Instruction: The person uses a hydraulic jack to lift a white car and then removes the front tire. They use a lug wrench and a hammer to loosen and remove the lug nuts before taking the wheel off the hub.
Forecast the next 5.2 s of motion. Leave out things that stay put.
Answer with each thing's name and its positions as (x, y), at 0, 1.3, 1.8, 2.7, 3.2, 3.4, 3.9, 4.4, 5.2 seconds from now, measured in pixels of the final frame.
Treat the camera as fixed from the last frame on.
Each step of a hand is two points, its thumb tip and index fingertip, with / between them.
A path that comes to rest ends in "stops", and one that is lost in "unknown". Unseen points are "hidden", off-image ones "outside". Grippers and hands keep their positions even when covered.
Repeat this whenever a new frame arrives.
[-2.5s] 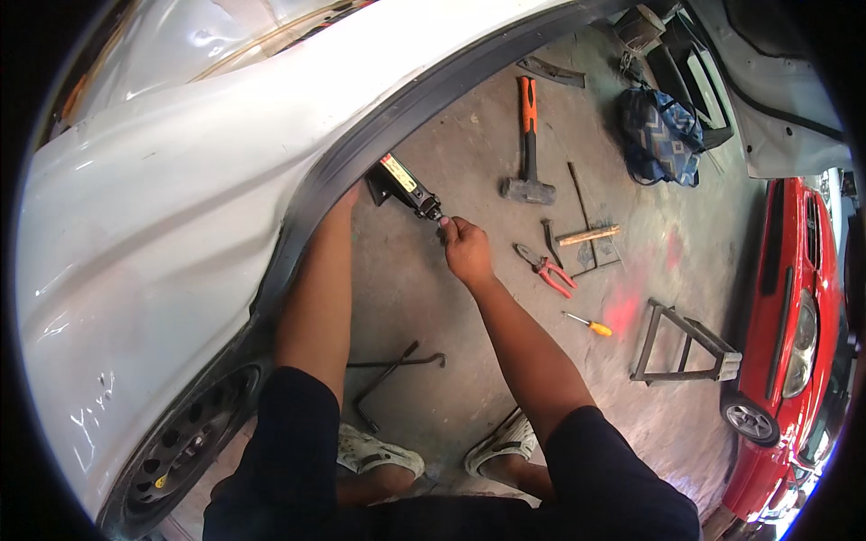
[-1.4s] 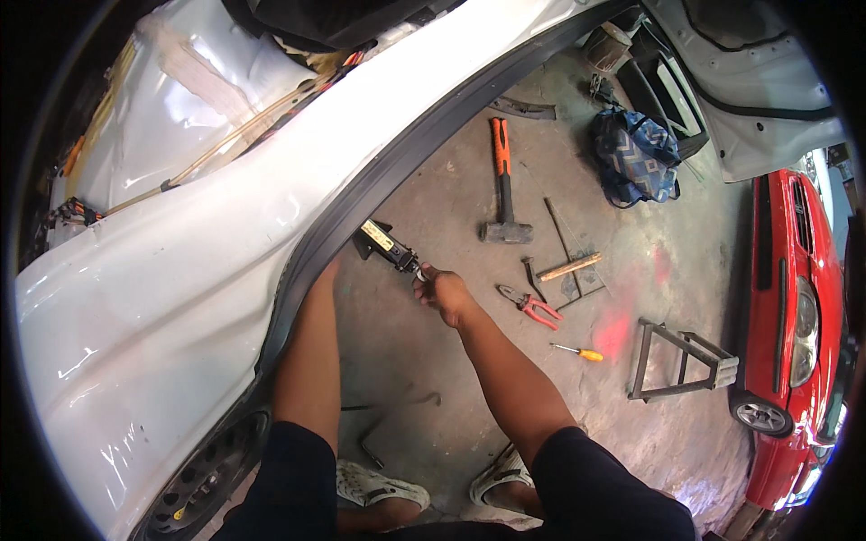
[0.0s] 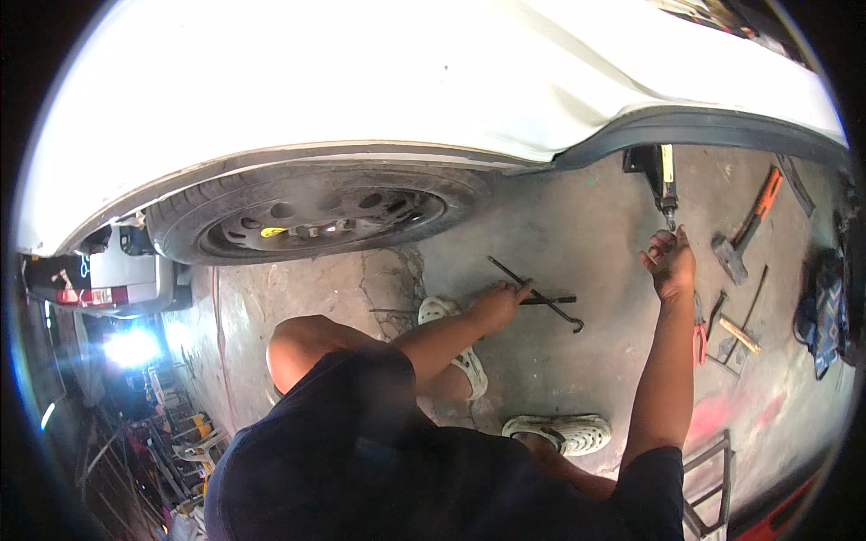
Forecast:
black scissor jack with yellow label: (660, 173) (773, 210) (718, 175) (669, 158) (651, 149) stops
hooked jack rod: (536, 293) (660, 382) (665, 358) (624, 332) (611, 330) (635, 342) (707, 381) (704, 325) (688, 315)
black L-shaped lug wrench: (544, 302) (659, 359) (671, 373) (644, 393) (657, 372) (689, 350) (686, 349) (619, 348) (619, 348)
left hand: (503, 306)/(519, 280) (700, 405)/(699, 386) (744, 233)/(700, 198) (708, 226)/(686, 173) (604, 319)/(605, 311) (628, 327)/(625, 317) (733, 378)/(733, 369) (717, 277)/(717, 243) (705, 321)/(703, 324)
right hand: (677, 228)/(664, 232) (697, 402)/(694, 382) (720, 405)/(717, 404) (689, 426)/(691, 424) (750, 441)/(751, 431) (755, 420)/(751, 416) (744, 410)/(756, 392) (726, 396)/(723, 388) (715, 338)/(713, 318)

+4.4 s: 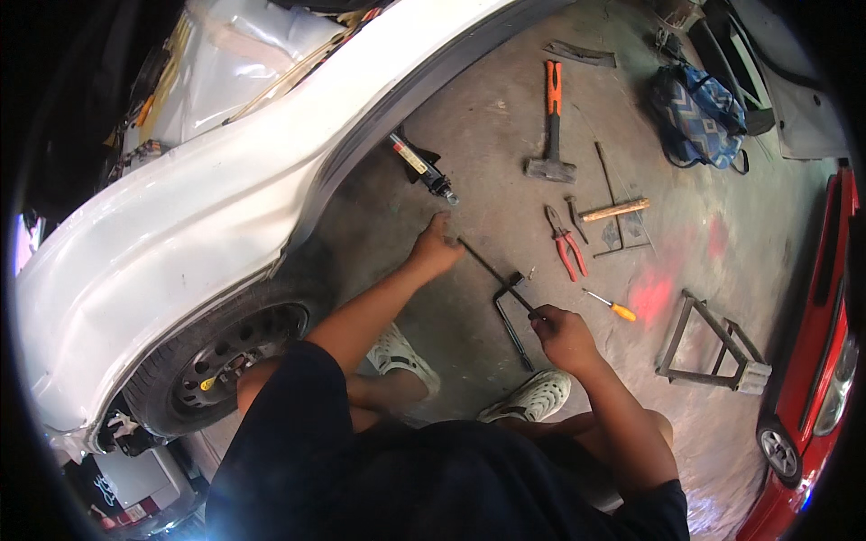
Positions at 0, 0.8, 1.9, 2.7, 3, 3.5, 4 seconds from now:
hooked jack rod: (498, 277) (485, 276) (445, 243) (478, 253) (478, 258) (476, 261) (466, 259)
black L-shaped lug wrench: (507, 323) (507, 323) (507, 323) (516, 330) (566, 339) (556, 328) (544, 317)
left hand: (464, 239)/(452, 214) (489, 276)/(494, 278) (438, 212)/(437, 206) (497, 261)/(498, 263) (496, 260)/(497, 262) (492, 260)/(492, 258) (484, 261)/(483, 259)
right hand: (538, 323)/(538, 316) (486, 288)/(488, 269) (469, 292)/(474, 280) (509, 298)/(503, 286) (580, 329)/(573, 325) (559, 323)/(557, 314) (541, 308)/(539, 300)

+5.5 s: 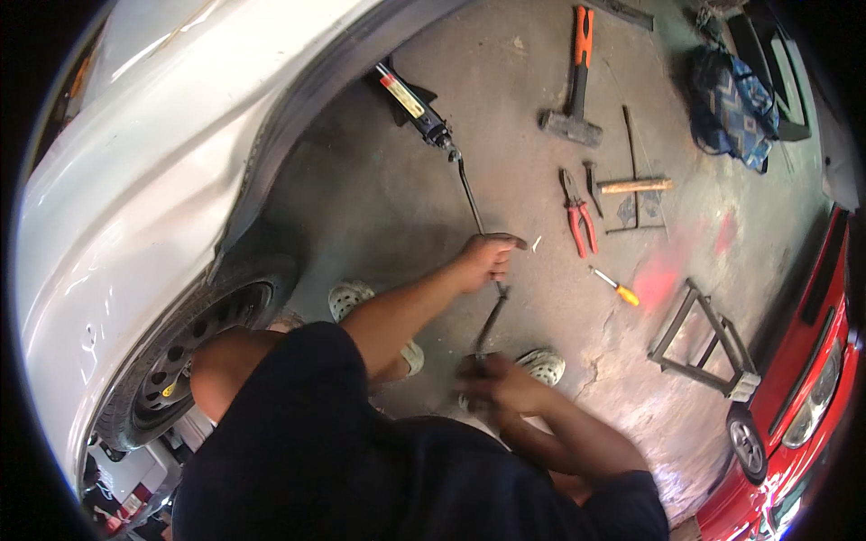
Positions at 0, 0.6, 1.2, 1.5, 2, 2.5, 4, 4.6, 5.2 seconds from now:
hooked jack rod: (478, 222) (518, 215) (499, 222) (531, 226) (510, 228) (504, 242) (487, 218) (511, 210) (499, 217)
black L-shaped lug wrench: (487, 327) (576, 289) (504, 329) (555, 304) (512, 334) (576, 331) (514, 320) (563, 284) (553, 293)
left hand: (517, 245)/(531, 251) (554, 232)/(573, 233) (545, 253)/(555, 253) (587, 243)/(597, 239) (559, 264)/(567, 262) (543, 276)/(554, 279) (529, 257)/(537, 258) (551, 230)/(553, 230) (533, 251)/(541, 252)
right hand: (481, 380)/(481, 366) (601, 289)/(602, 283) (491, 372)/(499, 341) (511, 331)/(515, 321) (497, 391)/(489, 374) (582, 375)/(579, 352) (504, 365)/(500, 353) (546, 285)/(550, 277) (593, 284)/(585, 276)

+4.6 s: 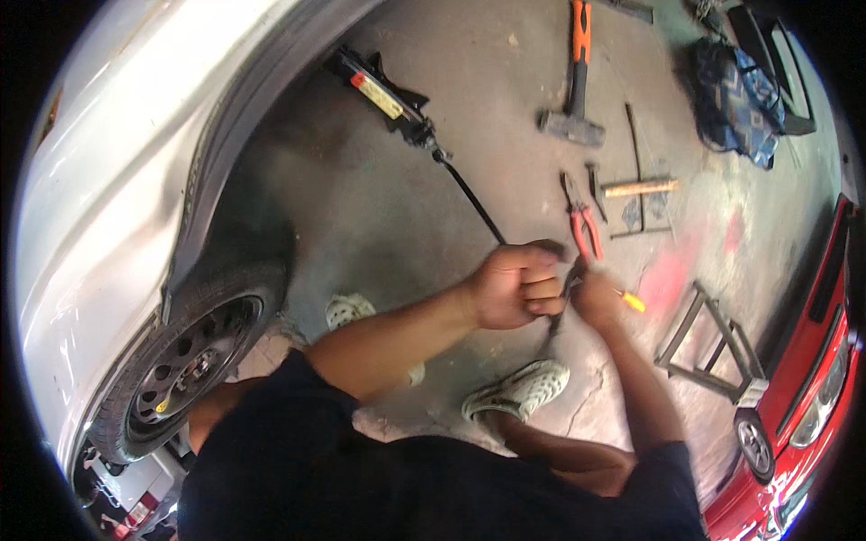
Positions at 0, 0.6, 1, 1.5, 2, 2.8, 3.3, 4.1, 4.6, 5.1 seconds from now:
hooked jack rod: (495, 234) (483, 241) (495, 249) (521, 257) (484, 233) (502, 217) (451, 224) (464, 222) (493, 213) (498, 225)
black L-shaped lug wrench: (563, 300) (551, 313) (552, 309) (558, 318) (498, 340) (516, 313) (500, 319) (536, 310) (544, 296) (512, 340)
left hand: (542, 254)/(545, 255) (525, 276)/(533, 278) (533, 277)/(549, 271) (576, 281)/(561, 283) (540, 281)/(548, 278) (532, 270)/(523, 271) (507, 276)/(506, 278) (515, 276)/(526, 270) (541, 252)/(550, 245) (544, 250)/(555, 243)
right hand: (545, 303)/(549, 293) (595, 301)/(586, 291) (583, 291)/(587, 285) (523, 343)/(531, 328) (469, 402)/(472, 388) (480, 368)/(482, 350) (512, 361)/(507, 355) (541, 351)/(537, 339) (536, 313)/(545, 298) (478, 386)/(479, 371)

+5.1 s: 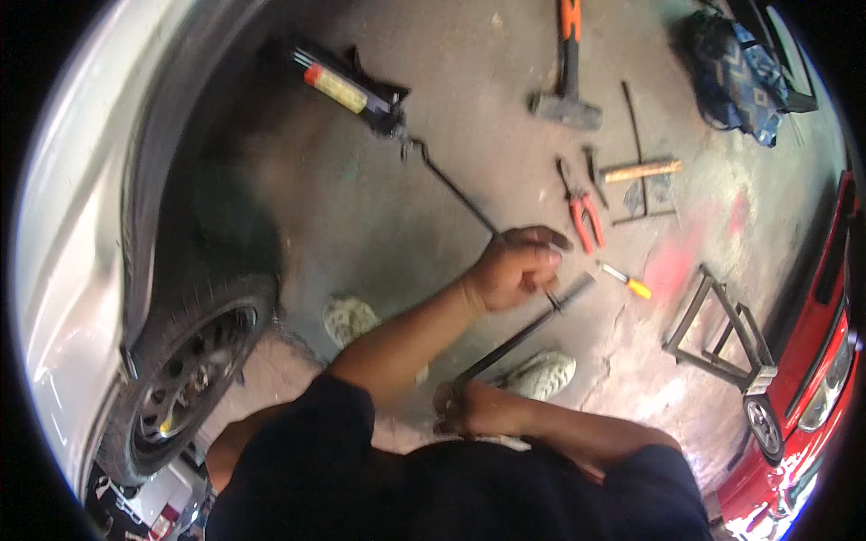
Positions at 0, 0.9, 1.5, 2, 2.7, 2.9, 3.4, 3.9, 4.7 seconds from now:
hooked jack rod: (489, 226) (436, 227) (480, 205) (439, 209) (448, 230) (421, 247) (447, 234) (447, 206) (422, 252)
black L-shaped lug wrench: (509, 345) (518, 326) (521, 309) (483, 331) (558, 340) (533, 319) (564, 302) (555, 295) (551, 334)
left hand: (541, 252)/(553, 245) (488, 286)/(492, 278) (556, 238)/(559, 236) (502, 269)/(503, 268) (507, 282)/(490, 281) (472, 302)/(460, 300) (501, 291)/(483, 291) (528, 234)/(516, 239) (490, 302)/(480, 303)
right hand: (473, 396)/(475, 377) (528, 376)/(524, 368) (465, 350)/(470, 341) (446, 412)/(446, 396) (522, 321)/(526, 320) (585, 316)/(579, 317) (585, 289)/(587, 273) (466, 348)/(467, 317) (532, 332)/(526, 314)

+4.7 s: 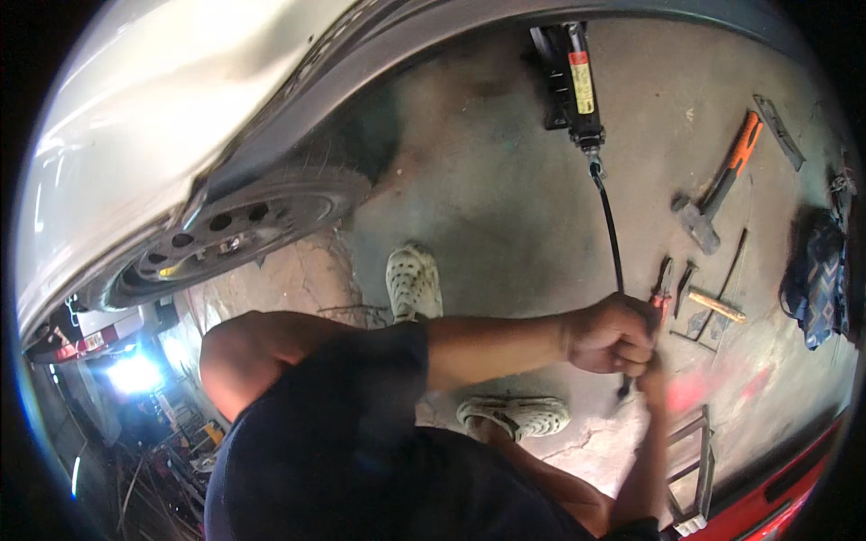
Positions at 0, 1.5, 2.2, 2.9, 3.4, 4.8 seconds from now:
hooked jack rod: (617, 270) (620, 225) (637, 270) (641, 226) (661, 241) (595, 222)
black L-shaped lug wrench: (626, 383) (592, 337) (621, 354) (596, 324) (616, 333) (564, 353)
left hand: (647, 341)/(639, 338) (642, 299)/(645, 299) (643, 314)/(646, 316) (662, 283)/(656, 283) (671, 286)/(676, 288) (625, 301)/(619, 298)
right hand: (615, 373)/(615, 356) (543, 393)/(550, 367) (650, 352)/(655, 337) (556, 374)/(552, 357) (585, 381)/(575, 364) (525, 409)/(526, 389)

